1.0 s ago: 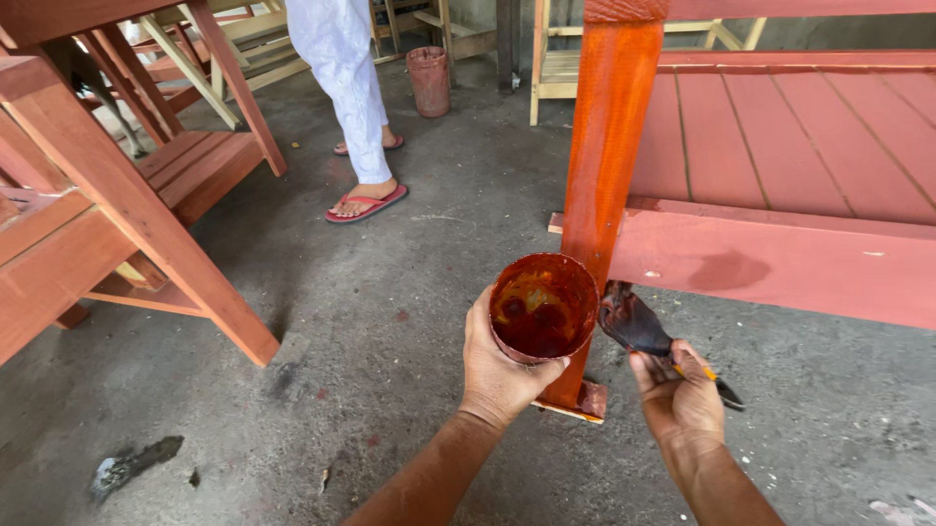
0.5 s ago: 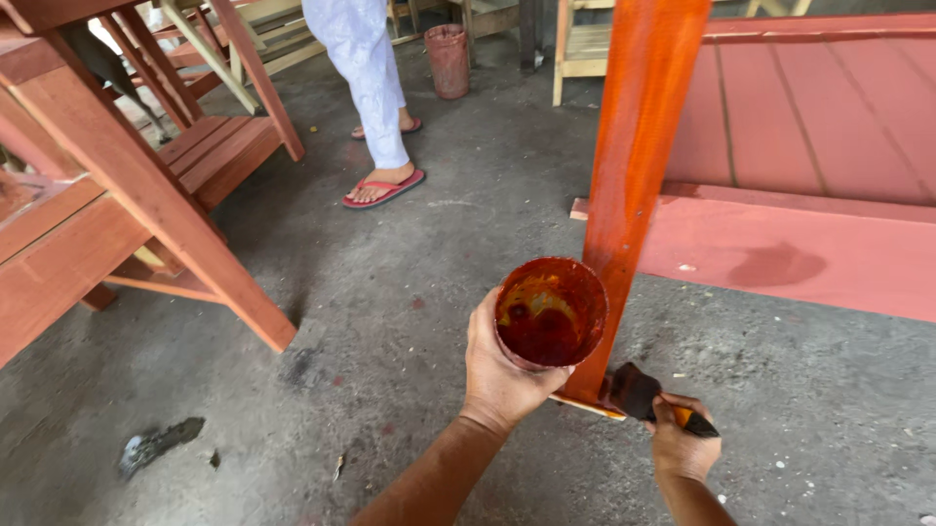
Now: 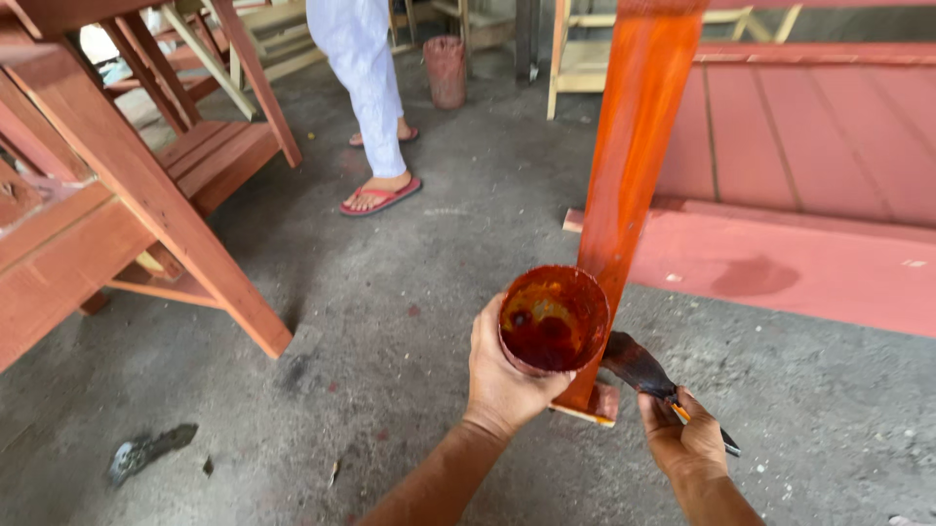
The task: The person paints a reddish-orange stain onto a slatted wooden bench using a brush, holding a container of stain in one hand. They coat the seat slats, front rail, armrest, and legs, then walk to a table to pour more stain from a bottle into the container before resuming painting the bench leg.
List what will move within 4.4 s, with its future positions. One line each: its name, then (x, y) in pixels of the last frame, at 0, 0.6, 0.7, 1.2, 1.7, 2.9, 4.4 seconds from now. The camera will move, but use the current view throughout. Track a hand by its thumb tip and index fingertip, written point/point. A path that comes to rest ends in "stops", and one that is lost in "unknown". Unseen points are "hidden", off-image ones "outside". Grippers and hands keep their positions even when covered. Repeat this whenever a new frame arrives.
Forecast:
round red stain container: (553, 321) (585, 267) (584, 264) (581, 269) (556, 255) (519, 210) (527, 301)
paintbrush with orange and black handle: (665, 390) (760, 353) (782, 330) (709, 367) (695, 364) (645, 322) (594, 436)
left hand: (568, 368)/(508, 290) (604, 326)/(537, 236) (607, 324)/(540, 235) (608, 324)/(535, 239) (588, 308)/(512, 231) (554, 261)/(468, 191) (550, 343)/(480, 286)
right hand: (685, 382)/(672, 379) (763, 346)/(768, 339) (761, 335)/(772, 326) (699, 366)/(704, 355) (684, 375)/(687, 365) (652, 350)/(630, 342) (599, 459)/(587, 449)

